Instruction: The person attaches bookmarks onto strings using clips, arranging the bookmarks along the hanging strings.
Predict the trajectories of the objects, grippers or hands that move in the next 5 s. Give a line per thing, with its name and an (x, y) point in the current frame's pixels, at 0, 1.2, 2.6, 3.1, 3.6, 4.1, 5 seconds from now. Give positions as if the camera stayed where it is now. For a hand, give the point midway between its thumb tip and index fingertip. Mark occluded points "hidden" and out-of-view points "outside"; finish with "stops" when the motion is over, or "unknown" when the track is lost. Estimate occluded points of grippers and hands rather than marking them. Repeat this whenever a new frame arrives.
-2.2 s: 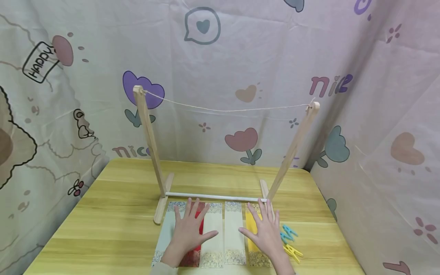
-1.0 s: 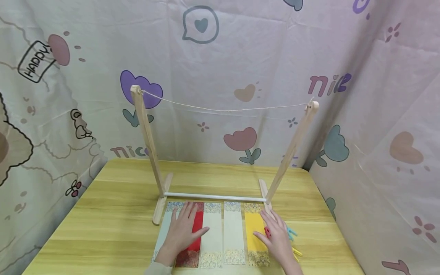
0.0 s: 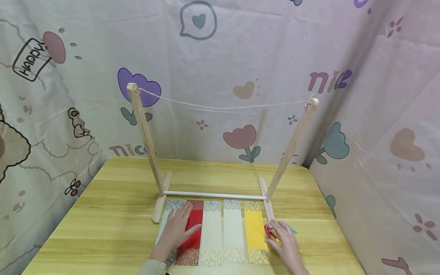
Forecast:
pale blue bookmark with patterned ends: (164, 223) (164, 223) (164, 223) (164, 223) (173, 234) (173, 233) (174, 223)
red clothespin: (269, 231) (269, 231) (270, 232) (270, 232) (270, 231) (269, 230) (272, 223)
left hand: (191, 217) (184, 212) (175, 214) (175, 213) (174, 213) (172, 213) (173, 201)
right hand: (265, 234) (267, 237) (265, 238) (265, 238) (264, 238) (266, 236) (272, 226)

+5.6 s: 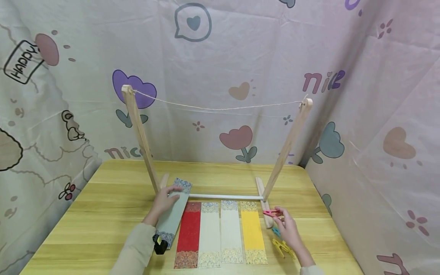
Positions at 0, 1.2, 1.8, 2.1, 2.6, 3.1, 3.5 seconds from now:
pale blue bookmark with patterned ends: (175, 213) (205, 188) (215, 181) (222, 176) (230, 168) (237, 161) (245, 155)
red clothespin: (272, 213) (280, 173) (287, 151) (288, 140) (293, 119) (297, 104) (296, 98)
left hand: (175, 194) (206, 172) (218, 165) (224, 161) (233, 154) (241, 144) (249, 137)
right hand: (272, 216) (281, 174) (290, 153) (291, 140) (296, 118) (300, 100) (299, 93)

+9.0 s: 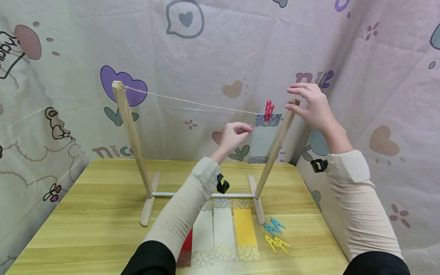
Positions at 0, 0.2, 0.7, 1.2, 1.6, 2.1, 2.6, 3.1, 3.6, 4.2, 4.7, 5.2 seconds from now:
left hand: (248, 130) (244, 132) (236, 135) (225, 142) (213, 148) (205, 157) (198, 170) (192, 182) (189, 193) (188, 203) (186, 212) (184, 219)
right hand: (286, 97) (290, 98) (292, 107) (290, 126) (289, 143) (283, 159) (276, 175) (273, 189) (270, 202) (268, 216) (268, 229) (270, 239)

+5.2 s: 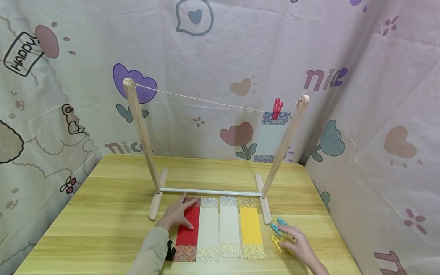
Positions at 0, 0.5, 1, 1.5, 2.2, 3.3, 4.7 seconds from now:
red bookmark: (188, 231) (188, 231) (188, 231) (189, 230) (190, 230) (191, 226) (190, 214)
yellow clothespin: (276, 242) (276, 242) (276, 242) (276, 242) (276, 241) (278, 230) (271, 214)
left hand: (190, 215) (189, 218) (188, 217) (188, 216) (184, 213) (187, 210) (187, 198)
right hand: (276, 239) (275, 247) (273, 248) (270, 246) (269, 244) (271, 231) (271, 216)

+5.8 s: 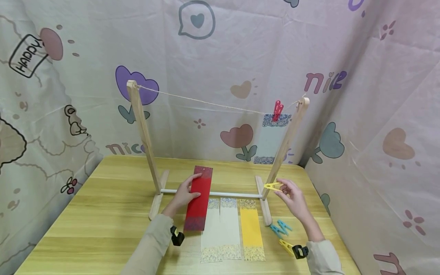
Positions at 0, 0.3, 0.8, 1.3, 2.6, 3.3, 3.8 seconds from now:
red bookmark: (199, 199) (203, 194) (207, 187) (211, 182) (223, 167) (228, 158) (233, 152)
yellow clothespin: (273, 186) (273, 178) (274, 162) (271, 149) (268, 112) (262, 104) (262, 105)
left hand: (196, 184) (200, 180) (204, 174) (208, 169) (222, 153) (228, 145) (231, 141)
right hand: (273, 188) (275, 179) (275, 163) (272, 148) (269, 110) (263, 102) (263, 102)

